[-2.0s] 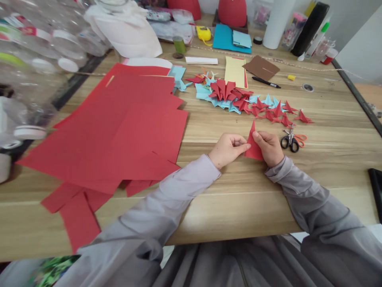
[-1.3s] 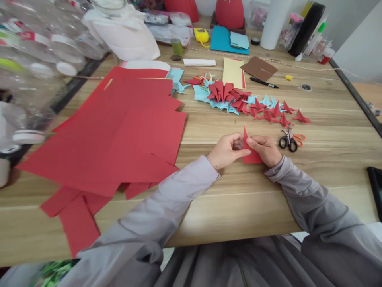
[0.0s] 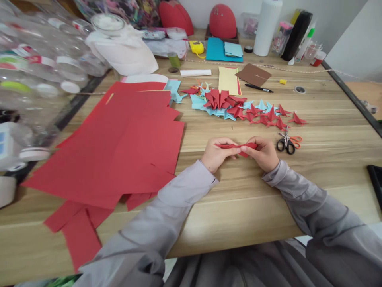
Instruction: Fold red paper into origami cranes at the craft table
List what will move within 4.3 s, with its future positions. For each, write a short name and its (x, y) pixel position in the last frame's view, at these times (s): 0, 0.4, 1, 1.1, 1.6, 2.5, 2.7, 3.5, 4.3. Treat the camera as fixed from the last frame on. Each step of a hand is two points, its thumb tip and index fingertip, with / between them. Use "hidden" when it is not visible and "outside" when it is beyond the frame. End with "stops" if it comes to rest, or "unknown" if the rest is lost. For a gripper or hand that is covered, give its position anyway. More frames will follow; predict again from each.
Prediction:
partly folded red paper crane: (242, 147) (243, 148) (242, 150) (242, 150) (244, 144) (245, 139) (248, 137) (235, 130) (250, 135)
left hand: (244, 150)/(238, 149) (244, 148)/(240, 148) (245, 149)/(242, 150) (245, 148)/(241, 149) (245, 147)/(241, 142) (244, 140)/(238, 140) (245, 137)/(238, 139) (231, 128)/(226, 135) (245, 134)/(241, 136)
right hand: (240, 149)/(246, 150) (241, 149)/(245, 149) (242, 149)/(245, 152) (244, 145)/(246, 151) (239, 148)/(241, 152) (237, 144)/(240, 147) (239, 140)/(239, 145) (251, 133)/(257, 143) (243, 140)/(244, 144)

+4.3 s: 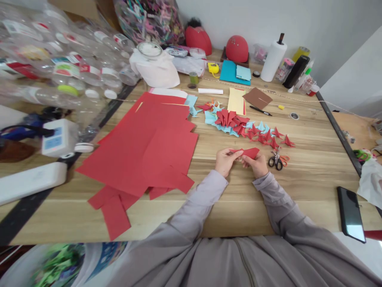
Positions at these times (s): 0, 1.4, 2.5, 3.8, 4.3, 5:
left hand: (244, 152)/(241, 152) (244, 155)/(240, 152) (247, 159)/(242, 156) (242, 154)/(239, 153) (237, 150)/(234, 150) (240, 156)/(238, 151)
right hand: (242, 156)/(242, 158) (242, 157)/(243, 159) (251, 149)/(248, 156) (242, 155)/(241, 159) (254, 147)/(247, 151) (244, 156)/(250, 143)

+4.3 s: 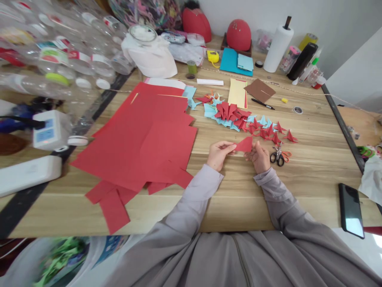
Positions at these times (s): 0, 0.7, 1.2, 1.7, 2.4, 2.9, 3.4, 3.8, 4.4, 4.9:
partly folded red paper crane: (244, 145) (246, 146) (247, 148) (249, 147) (251, 148) stops
left hand: (238, 146)/(235, 145) (241, 151)/(239, 146) (243, 154)/(241, 151) (243, 153)/(241, 151) (243, 152)/(242, 148) (242, 153)/(240, 151) (244, 152)/(242, 149) (244, 153)/(241, 151) (242, 156)/(240, 155) (244, 153)/(242, 151)
right hand: (256, 142)/(248, 146) (245, 152)/(251, 138) (240, 154)/(241, 153) stops

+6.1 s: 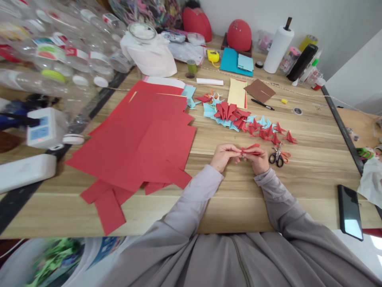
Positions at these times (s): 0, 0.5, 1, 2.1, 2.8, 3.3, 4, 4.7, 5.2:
left hand: (242, 154)/(240, 153) (242, 151)/(242, 147) (242, 152)/(242, 149) (240, 150)/(241, 147) (239, 150)/(241, 147) (237, 148)/(240, 144) (241, 149)/(240, 146) (236, 147)/(239, 143) (244, 151)/(244, 149)

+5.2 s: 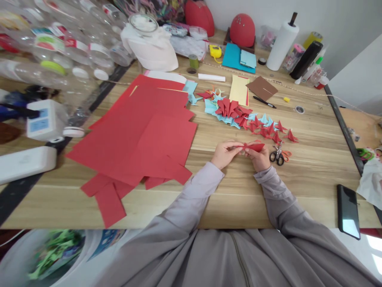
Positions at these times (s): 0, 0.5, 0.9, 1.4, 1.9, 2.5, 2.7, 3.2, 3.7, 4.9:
partly folded red paper crane: (254, 146) (252, 147) (251, 147) (252, 148) (249, 149) (247, 148) (248, 148) (246, 153) (244, 160) (243, 159)
left hand: (244, 149)/(244, 146) (245, 150)/(244, 148) (242, 150)/(242, 148) (245, 148)/(244, 146) (246, 153)/(242, 153) (241, 150)/(238, 151) (244, 153)/(240, 152) (244, 149)/(240, 150) (243, 153)/(240, 155) (243, 152)/(241, 155)
right hand: (244, 149)/(247, 146) (244, 150)/(247, 149) (243, 151)/(244, 149) (242, 151)/(244, 151) (242, 153)/(245, 151) (254, 144)/(255, 138) (243, 154)/(249, 138) (246, 149)/(246, 146) (243, 155)/(239, 156) (241, 157)/(238, 159)

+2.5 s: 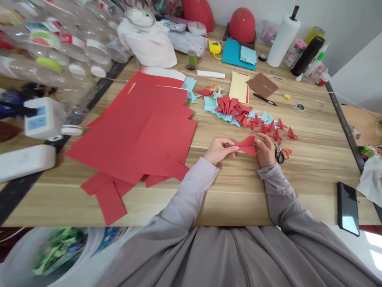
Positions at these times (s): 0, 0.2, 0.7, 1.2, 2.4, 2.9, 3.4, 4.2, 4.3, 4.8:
partly folded red paper crane: (247, 146) (248, 146) (246, 151) (244, 158) (244, 157) (243, 159) stops
left hand: (242, 148)/(238, 149) (245, 151)/(240, 150) (244, 147)/(240, 148) (243, 151)/(240, 153) (243, 150)/(241, 153) (243, 152)/(240, 155) (249, 151)/(242, 155) (248, 147)/(243, 153) (248, 147)/(243, 153) (243, 140)/(243, 150)
right hand: (255, 142)/(255, 136) (243, 152)/(249, 136) (246, 147)/(246, 144) (243, 153)/(239, 154) (241, 155)/(239, 157) (239, 159)/(242, 160) (240, 157)/(240, 158) stops

